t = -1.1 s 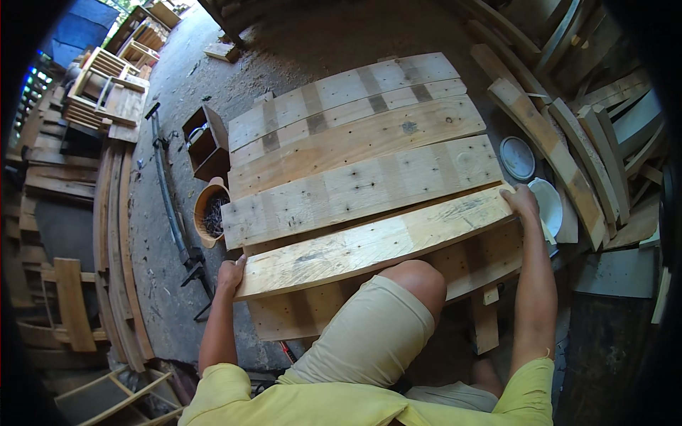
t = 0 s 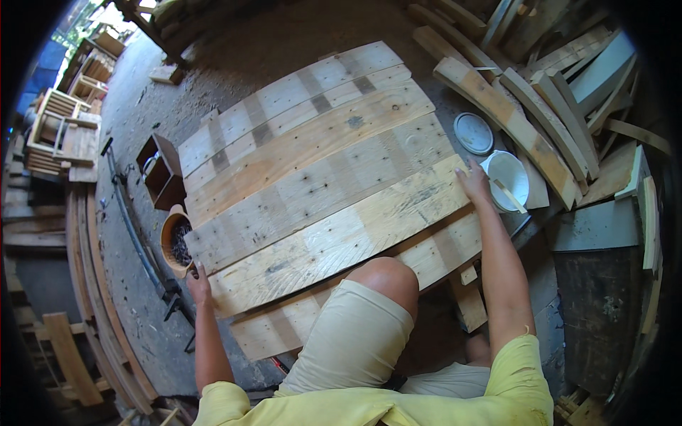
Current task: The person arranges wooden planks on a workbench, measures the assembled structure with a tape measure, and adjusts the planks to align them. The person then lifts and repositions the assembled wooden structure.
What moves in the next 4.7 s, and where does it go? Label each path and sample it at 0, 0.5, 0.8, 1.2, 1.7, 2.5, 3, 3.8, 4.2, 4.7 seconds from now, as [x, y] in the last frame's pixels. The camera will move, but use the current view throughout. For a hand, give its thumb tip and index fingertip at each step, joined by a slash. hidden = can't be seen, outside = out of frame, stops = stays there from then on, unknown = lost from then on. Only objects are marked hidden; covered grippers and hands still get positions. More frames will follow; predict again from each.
pale wooden plank with dark scuff marks: [341, 239] [349, 242] [349, 240] [353, 235] [350, 233] [357, 227] [361, 227] [322, 217] [326, 209] [392, 202]
wide pale plank with brown bands and nail holes: [318, 194] [326, 196] [325, 196] [333, 193] [326, 184] stops
left hand: [205, 263]/[204, 270] [215, 263]/[212, 270] [206, 268]/[208, 274] [209, 280]/[211, 286] [213, 277]/[211, 281] [209, 279]/[213, 282] [208, 279]/[213, 282] [163, 268]/[170, 258] [173, 206]/[193, 198] [190, 172]/[194, 174]
right hand: [457, 171]/[471, 158] [442, 175]/[461, 155] [451, 178]/[471, 161] [459, 186]/[473, 173] [459, 175]/[470, 175] [472, 156]/[471, 169] [480, 152]/[481, 167] [524, 117]/[522, 115] [543, 166]/[535, 164] [568, 213]/[553, 199]

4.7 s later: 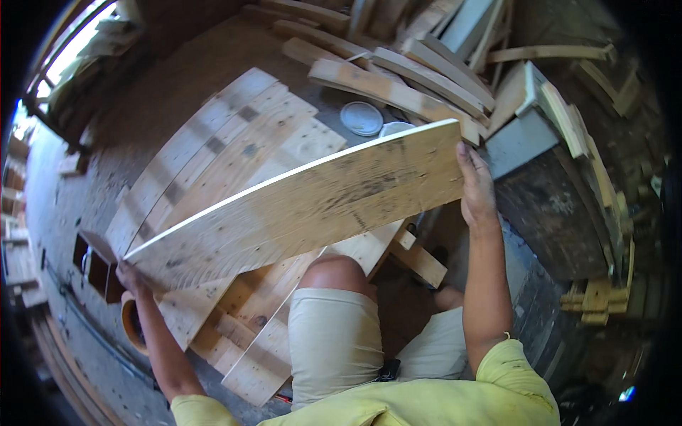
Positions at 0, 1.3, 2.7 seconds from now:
pale wooden plank with dark scuff marks: [304, 208] [268, 231] [288, 252]
left hand: [119, 258]/[123, 258] [186, 289]/[167, 282] [283, 241]/[270, 226]
right hand: [462, 145]/[445, 141] [427, 214]/[425, 213] [409, 244]/[413, 240]

